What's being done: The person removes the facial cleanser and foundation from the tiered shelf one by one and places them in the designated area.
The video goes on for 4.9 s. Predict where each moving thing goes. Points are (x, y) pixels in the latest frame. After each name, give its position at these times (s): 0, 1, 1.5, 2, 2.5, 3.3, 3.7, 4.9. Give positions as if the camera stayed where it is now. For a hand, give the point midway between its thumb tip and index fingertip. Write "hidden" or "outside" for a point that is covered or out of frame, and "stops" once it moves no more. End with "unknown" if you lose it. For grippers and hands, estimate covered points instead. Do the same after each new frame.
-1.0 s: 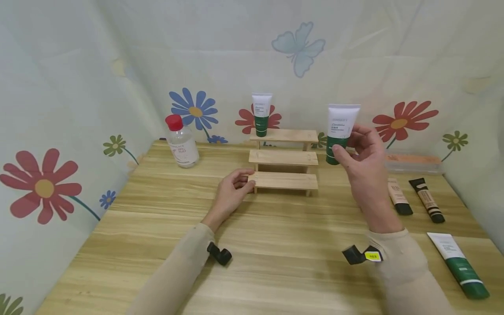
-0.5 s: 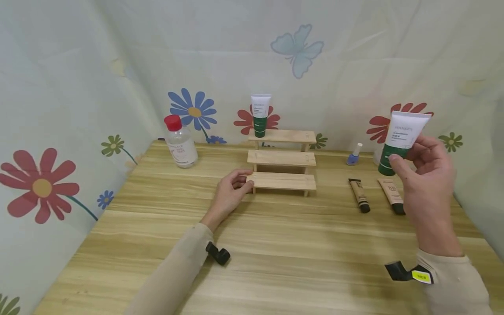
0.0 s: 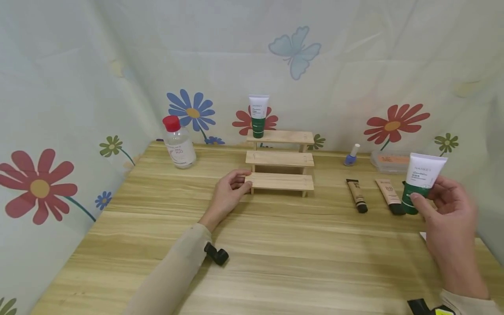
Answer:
white and green facial cleanser tube: (419, 183) (409, 236) (403, 242) (400, 245) stops
right hand: (409, 184) (400, 230) (396, 234) (397, 235) (401, 231) (356, 163) (308, 130) (256, 114)

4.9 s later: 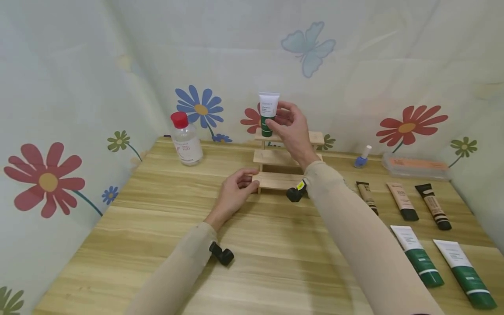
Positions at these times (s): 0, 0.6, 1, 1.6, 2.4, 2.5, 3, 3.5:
small white and green facial cleanser tube: (269, 115) (269, 115) (278, 115) (319, 132) (369, 167) (374, 171) (377, 208) hidden
right hand: (266, 113) (263, 115) (273, 116) (312, 133) (360, 164) (364, 169) (369, 202) unknown

